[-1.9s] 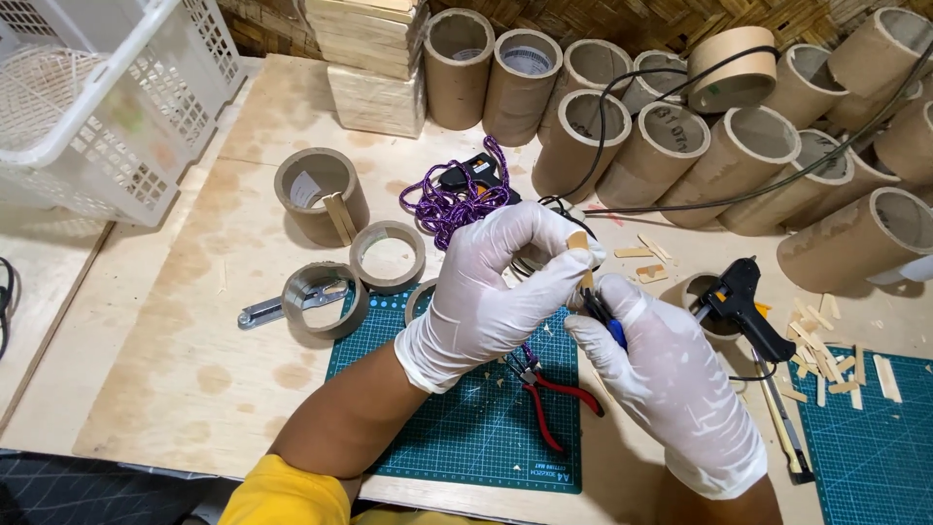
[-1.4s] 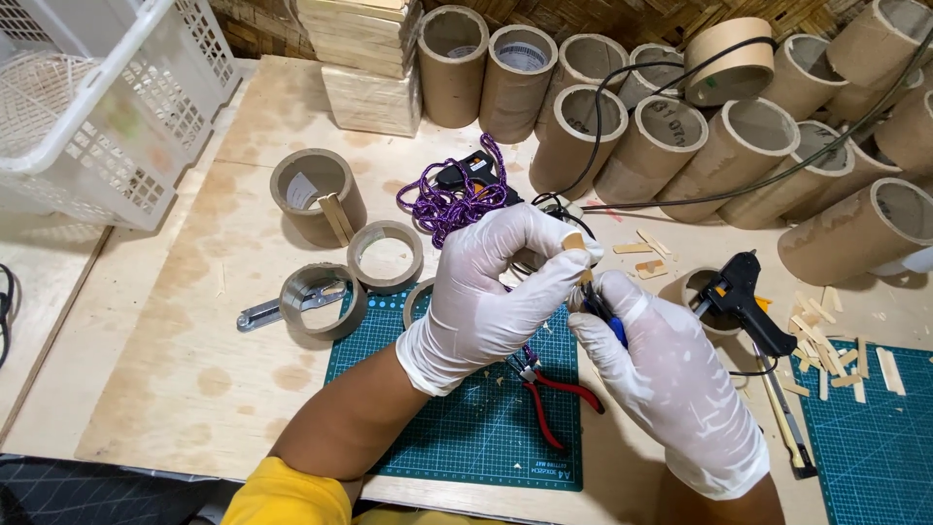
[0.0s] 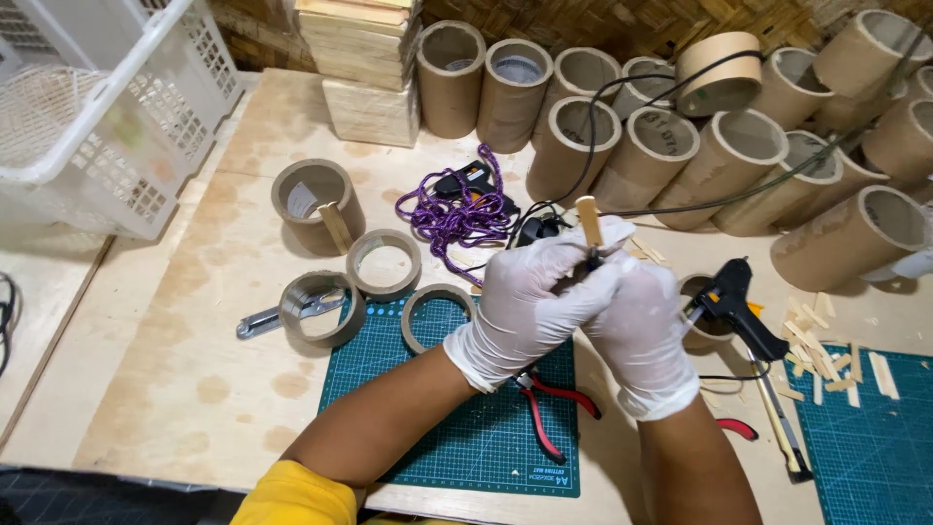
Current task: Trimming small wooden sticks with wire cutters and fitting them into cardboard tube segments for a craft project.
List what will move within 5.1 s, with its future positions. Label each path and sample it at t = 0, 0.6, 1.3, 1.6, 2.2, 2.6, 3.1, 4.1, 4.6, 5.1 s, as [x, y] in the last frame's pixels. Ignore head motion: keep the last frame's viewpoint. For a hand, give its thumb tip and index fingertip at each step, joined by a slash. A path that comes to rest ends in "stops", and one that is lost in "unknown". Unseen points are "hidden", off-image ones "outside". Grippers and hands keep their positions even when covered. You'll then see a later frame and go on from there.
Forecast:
small flat wooden craft stick: [589, 223] [560, 254] [554, 263] [559, 269] [567, 251] [625, 232] [615, 234] [567, 264] [542, 244] [539, 249]
blue-handled wire cutters: [596, 273] [587, 312] [588, 323] [592, 327] [592, 312] [611, 288] [603, 290] [595, 311] [642, 316] [603, 311]
left hand: [621, 260]/[616, 235] [563, 235]/[564, 210] [567, 242]/[575, 220] [574, 249]/[582, 228] [578, 248]/[589, 209] [632, 313]/[643, 244] [647, 291]/[639, 255] [574, 251]/[584, 239] [549, 222]/[556, 219] [540, 224]/[560, 226]
right hand: [594, 262]/[571, 274] [538, 315]/[564, 292] [547, 331]/[569, 313] [553, 332]/[572, 315] [545, 321]/[578, 301] [599, 283]/[597, 283] [631, 286]/[592, 265] [537, 333]/[604, 337] [590, 302]/[578, 296] [581, 310]/[591, 280]

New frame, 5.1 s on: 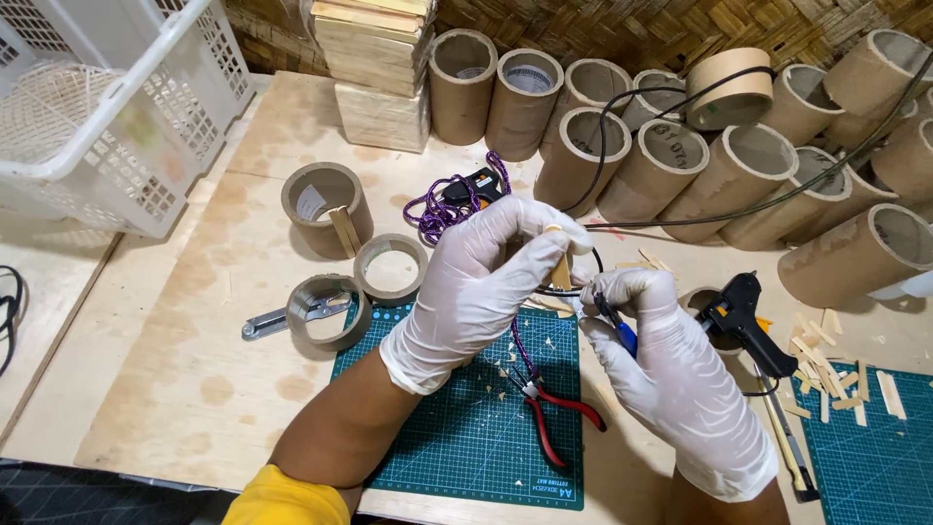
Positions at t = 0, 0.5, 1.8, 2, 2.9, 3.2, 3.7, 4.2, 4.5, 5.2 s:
small flat wooden craft stick: [558, 260] [565, 263] [543, 285] [511, 321] [497, 351] [494, 344] [492, 342] [497, 350] stops
blue-handled wire cutters: [617, 324] [632, 334] [616, 366] [598, 413] [568, 416] [557, 412] [551, 410] stops
left hand: [561, 235]/[580, 238] [572, 242]/[584, 236] [542, 273]/[551, 269] [504, 316]/[512, 320] [495, 342]/[501, 346] [490, 337]/[500, 339] [487, 337]/[500, 337] [493, 342]/[505, 343] stops
right hand: [594, 321]/[605, 292] [607, 328]/[621, 311] [586, 379]/[593, 331] [566, 424]/[546, 399] [564, 439]/[547, 415] [561, 440]/[537, 394] [567, 446]/[536, 384] [566, 450]/[537, 390] [569, 447]/[536, 395] [566, 446]/[537, 403]

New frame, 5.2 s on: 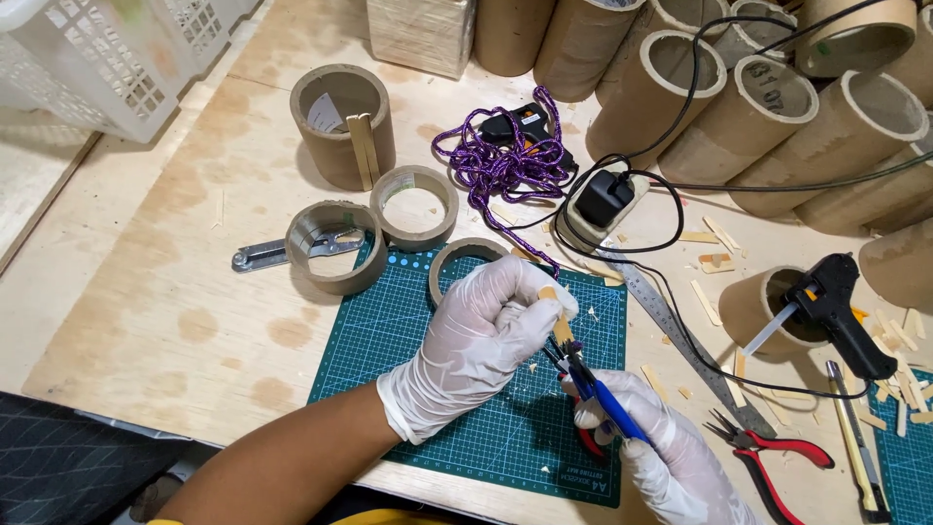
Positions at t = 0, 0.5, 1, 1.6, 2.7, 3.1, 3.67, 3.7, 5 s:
small flat wooden craft stick: [557, 315] [557, 316] [559, 315] [576, 321] stops
right hand: [629, 439]/[585, 382] [631, 442]/[584, 398] [614, 438]/[599, 379] [591, 397]/[588, 356] [605, 404]/[587, 358] [603, 404]/[589, 357] [614, 406]/[585, 356] [615, 406]/[584, 357] [606, 406]/[588, 365]

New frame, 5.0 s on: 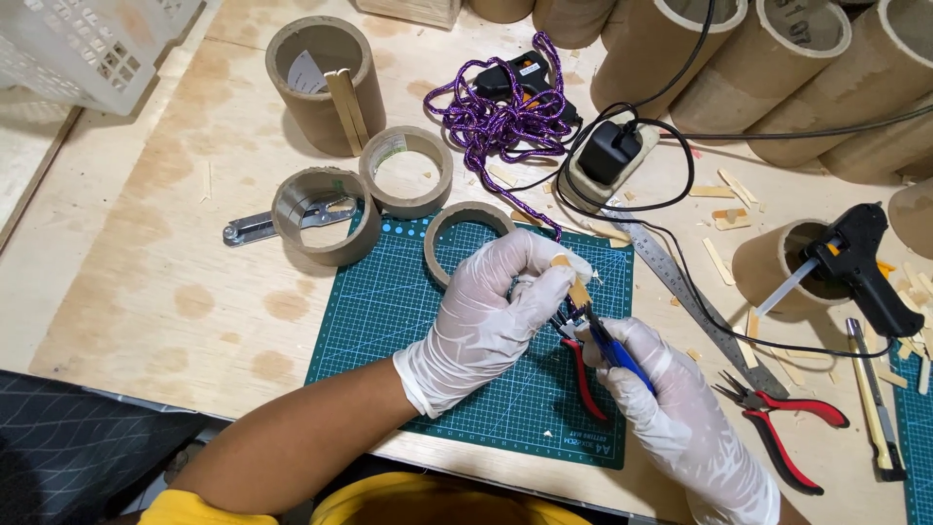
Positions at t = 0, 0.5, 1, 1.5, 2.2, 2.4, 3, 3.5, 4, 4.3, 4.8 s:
left hand: [565, 270]/[581, 274] [565, 268]/[579, 275] [624, 342]/[642, 304] [615, 330]/[638, 306] [558, 261]/[565, 272] [551, 260]/[562, 262] [558, 258]/[559, 275] [570, 270]/[564, 288] [570, 268]/[563, 287] [567, 270]/[563, 287] [568, 270]/[573, 290]
right hand: [607, 366]/[590, 324] [610, 363]/[595, 323] [621, 378]/[601, 308] [609, 360]/[593, 312] [627, 348]/[582, 326] [624, 354]/[564, 341] [621, 367]/[583, 333] [619, 369]/[587, 328] [625, 372]/[590, 333] [631, 372]/[586, 338] [630, 367]/[577, 349]

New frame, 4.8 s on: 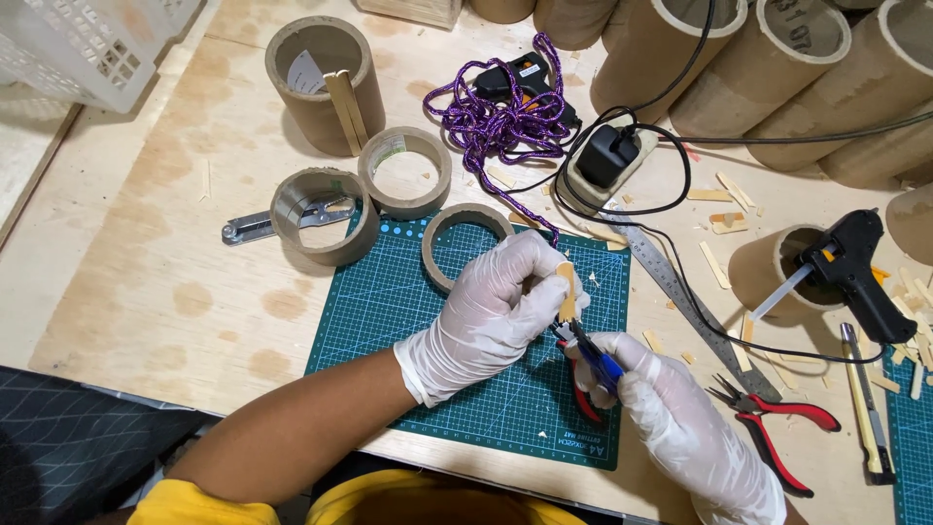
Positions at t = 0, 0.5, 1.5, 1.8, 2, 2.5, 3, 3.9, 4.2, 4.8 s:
small flat wooden craft stick: [567, 292] [566, 291] [565, 290] [573, 257] [574, 261] [567, 277] [569, 284] [628, 257] [606, 256] [566, 271]
blue-handled wire cutters: [601, 363] [600, 363] [598, 357] [600, 326] [600, 329] [604, 349] [605, 354] [635, 340] [618, 333] [591, 342]
left hand: [564, 275]/[569, 295] [564, 276]/[569, 296] [564, 270]/[563, 293] [581, 291]/[586, 258] [562, 256]/[589, 248] [573, 273]/[580, 280] [575, 277]/[586, 290] [573, 300]/[606, 263] [610, 360]/[637, 303] [600, 332]/[631, 316]
right hand: [624, 372]/[573, 352] [626, 372]/[578, 346] [620, 368]/[583, 343] [609, 341]/[590, 314] [617, 341]/[573, 336] [624, 358]/[573, 346] [611, 368]/[590, 331] [661, 356]/[604, 334] [629, 352]/[603, 294] [587, 351]/[577, 315]

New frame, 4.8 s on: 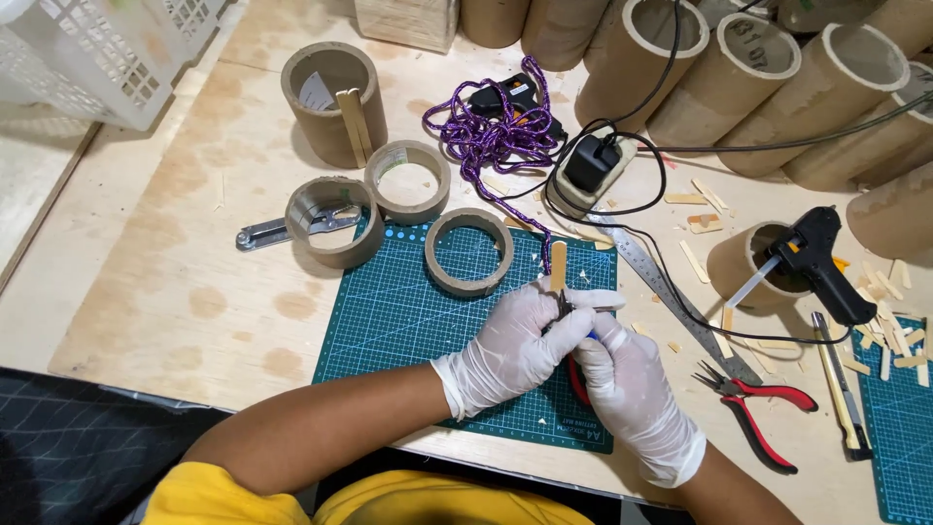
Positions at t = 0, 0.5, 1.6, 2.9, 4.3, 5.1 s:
small flat wooden craft stick: [558, 267] [570, 271] [545, 263] [573, 317] [562, 247] [589, 272]
blue-handled wire cutters: [583, 328] [600, 332] [648, 321] [632, 359] [646, 311] [635, 323]
left hand: [591, 313]/[618, 301] [558, 257]/[555, 262] [542, 241]/[545, 248] [575, 299]/[562, 312] [543, 255]/[549, 243] [563, 285]/[571, 270]
right hand: [580, 338]/[570, 308] [609, 346]/[583, 347] [609, 338]/[618, 298] [596, 345]/[597, 321] [636, 329]/[648, 283] [606, 314]/[621, 263]

